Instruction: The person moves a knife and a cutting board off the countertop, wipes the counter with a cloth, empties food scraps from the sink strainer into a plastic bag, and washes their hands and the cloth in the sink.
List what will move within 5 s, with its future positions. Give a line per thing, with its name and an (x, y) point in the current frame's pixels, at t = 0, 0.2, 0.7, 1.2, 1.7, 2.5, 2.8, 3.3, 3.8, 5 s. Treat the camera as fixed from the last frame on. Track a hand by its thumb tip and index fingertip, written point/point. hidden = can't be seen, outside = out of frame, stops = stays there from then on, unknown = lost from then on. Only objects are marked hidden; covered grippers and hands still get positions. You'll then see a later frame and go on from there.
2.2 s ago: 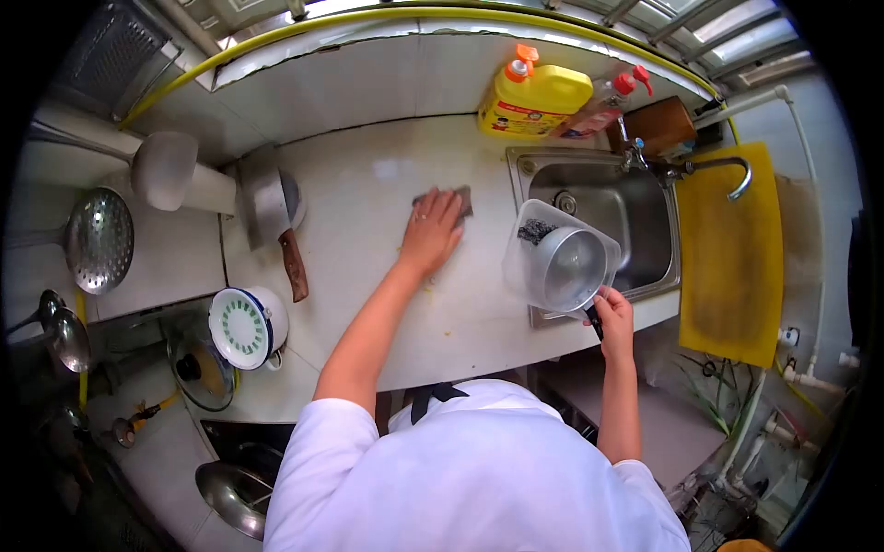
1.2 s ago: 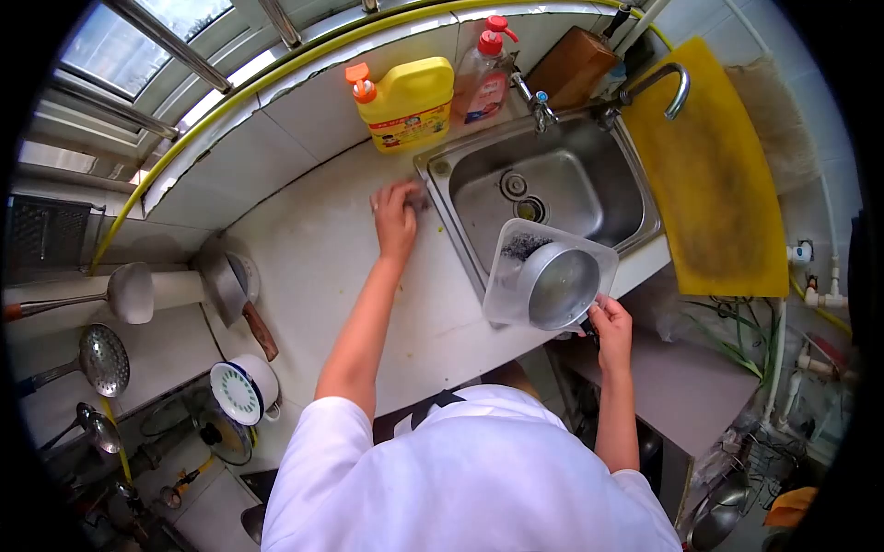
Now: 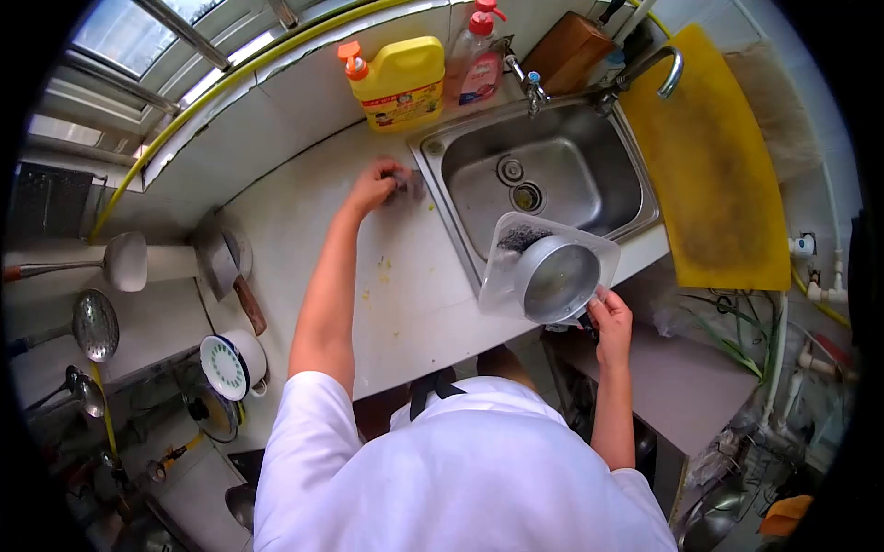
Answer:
gray cleaning cloth: (406, 184) (413, 174) (384, 212) (414, 261) (288, 215) (283, 286) (324, 281) (411, 301) (430, 282) (400, 342)
small metal saucepan with black handle: (559, 280) (557, 274) (534, 269) (493, 254) (443, 239) (307, 190) stops
clear plastic container with steel scourer: (539, 266) (539, 258) (517, 254) (478, 240) (436, 223) (316, 196) stops
left hand: (395, 188)/(414, 180) (400, 188)/(417, 171) (365, 221)/(379, 210) (395, 271)/(412, 268) (288, 232)/(295, 217) (284, 297)/(265, 287) (328, 295)/(309, 276) (399, 301)/(406, 283) (418, 292)/(433, 278) (398, 350)/(380, 332)
right hand: (592, 299)/(588, 284) (588, 295)/(584, 281) (572, 286)/(568, 272) (540, 267)/(533, 254) (496, 246)/(491, 234) (354, 183)/(355, 183) (353, 182)/(353, 184) (477, 246)/(477, 233) (500, 318)/(517, 289) (479, 354)/(466, 361)

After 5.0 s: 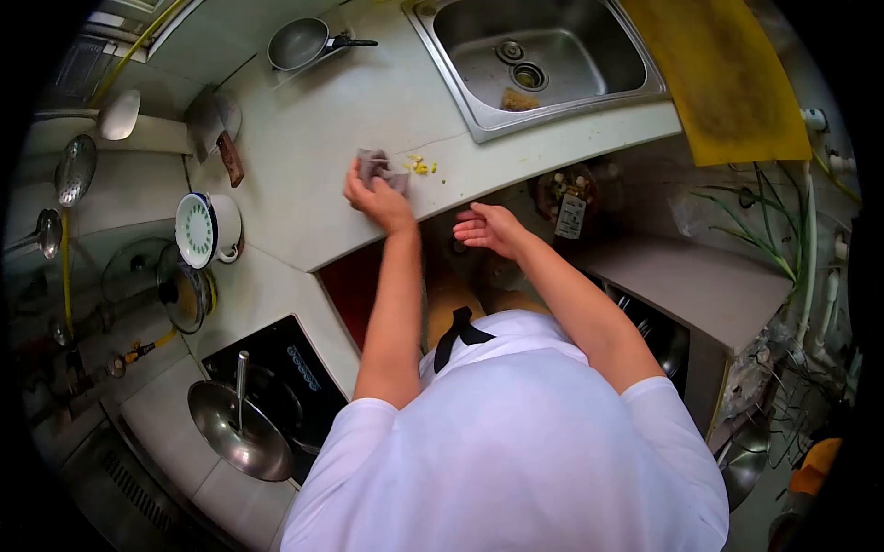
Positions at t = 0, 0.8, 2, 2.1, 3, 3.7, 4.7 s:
gray cleaning cloth: (381, 171) (496, 192) (617, 149) (621, 146) (614, 118) (602, 104) (580, 110)
left hand: (379, 181)/(359, 159) (484, 210)/(495, 185) (598, 152)/(618, 137) (603, 145)/(625, 130) (598, 115)/(618, 109) (591, 106)/(608, 92) (557, 114)/(579, 101)
right hand: (475, 203)/(461, 216) (480, 191)/(465, 191) (589, 165)/(577, 161) (589, 166)/(577, 163) (637, 183)/(628, 183) (631, 176)/(642, 171) (625, 178)/(635, 177)

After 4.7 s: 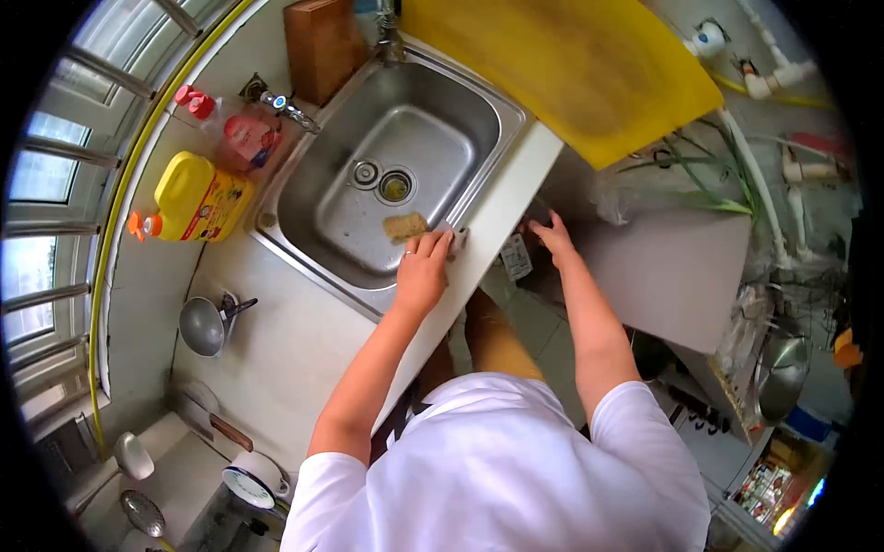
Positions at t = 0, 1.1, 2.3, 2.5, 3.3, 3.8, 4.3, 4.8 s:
gray cleaning cloth: (454, 241) hidden (357, 161) (353, 169) (354, 188) (397, 249) (373, 268) (437, 196)
yellow-brown sponge: (405, 226) (405, 226) (405, 226) (405, 226) (324, 208) (333, 214) (340, 219) (343, 219)
left hand: (437, 262)/(447, 234) (479, 171)/(484, 164) (337, 153)/(342, 149) (327, 179)/(328, 176) (322, 235)/(325, 227) (332, 233)/(335, 226) (339, 232)/(339, 230) (339, 235)/(341, 234)
right hand: (536, 231)/(546, 216) (438, 126)/(431, 115) (345, 148)/(349, 149) (340, 154)/(343, 156) (362, 189)/(350, 177) (416, 237)/(413, 237) (382, 266)/(385, 259) (447, 193)/(449, 194)

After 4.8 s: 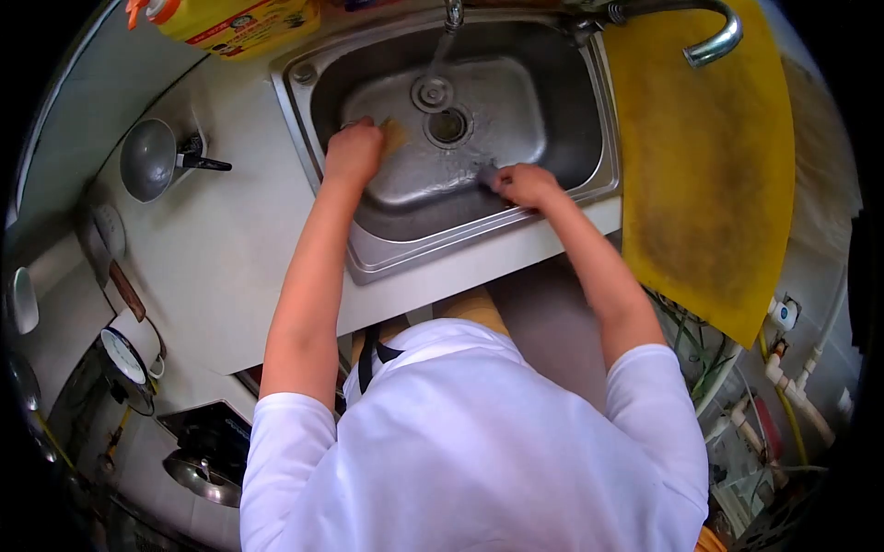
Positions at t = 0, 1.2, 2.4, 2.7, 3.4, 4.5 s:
gray cleaning cloth: (488, 178) (427, 80) (431, 89) (426, 88) (439, 88) (425, 142)
yellow-brown sponge: (389, 135) (393, 182) stops
left hand: (369, 144)/(371, 144) (416, 76)/(413, 78) (409, 69)/(419, 87) (401, 77)/(406, 81) (429, 66)/(431, 68) (412, 146)/(409, 121)
right hand: (500, 185)/(498, 184) (432, 64)/(430, 62) (433, 70)/(427, 70) (438, 70)/(434, 62) (438, 81)/(432, 69) (449, 140)/(422, 129)

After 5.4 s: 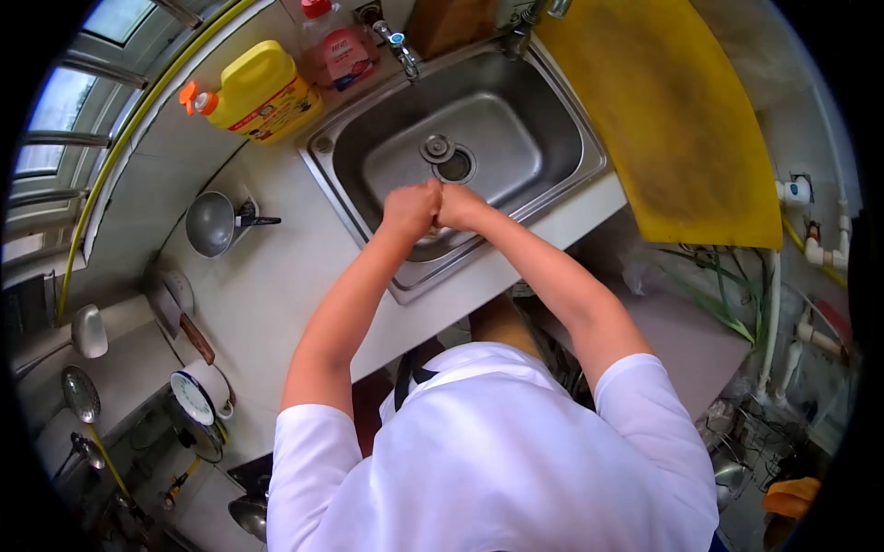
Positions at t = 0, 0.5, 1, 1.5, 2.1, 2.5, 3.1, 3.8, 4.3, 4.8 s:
gray cleaning cloth: (434, 218) (416, 206) (396, 193) (379, 191) (377, 190) (377, 191) (375, 190) (377, 190) (328, 251) (346, 257)
metal sink strainer basket: (453, 164) (453, 164) (453, 164) (452, 168) (453, 166) (455, 167) (452, 160) (490, 166) (483, 178) (507, 190)
left hand: (431, 202)/(430, 194) (443, 221)/(433, 198) (379, 205)/(384, 172) (369, 197)/(366, 178) (371, 197)/(363, 178) (368, 199)/(361, 179) (370, 197)/(362, 177) (372, 202)/(367, 179) (341, 255)/(321, 240) (362, 266)/(331, 241)
right hand: (435, 217)/(437, 207) (446, 213)/(446, 206) (474, 203)/(466, 175) (441, 173)/(440, 164) (451, 190)/(453, 178) (457, 189)/(458, 180) (468, 169)/(464, 167) (503, 195)/(492, 187) (491, 207)/(491, 208) (512, 223)/(513, 226)

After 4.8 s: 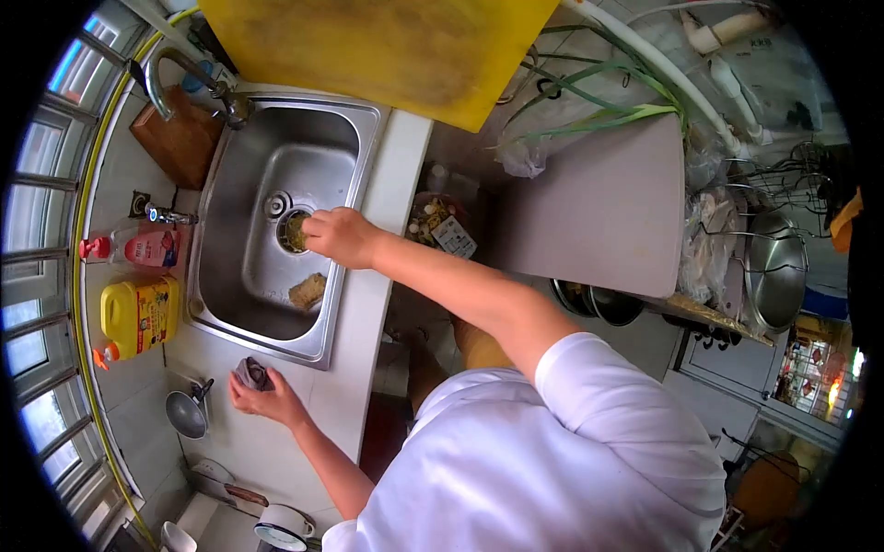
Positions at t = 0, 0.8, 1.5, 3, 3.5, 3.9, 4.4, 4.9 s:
metal sink strainer basket: (297, 230) (513, 168) (519, 167) (515, 153) (517, 161) (518, 161) (523, 162) (517, 157)
thin clear plastic bag: (524, 152) (524, 152) (497, 188) (502, 175) stops
left hand: (268, 371)/(230, 374) (510, 194)/(512, 178) (493, 174)/(482, 177) (492, 163)/(502, 154) (494, 164)/(500, 159) (496, 165)/(504, 158) (490, 164)/(495, 162) (492, 158)/(496, 159)
right hand: (324, 248)/(326, 250) (514, 202)/(514, 194) (527, 163)/(525, 163) (528, 162)/(520, 153) (524, 170)/(517, 161) (527, 177)/(521, 172) (536, 173)/(529, 164) (530, 165)/(529, 158)

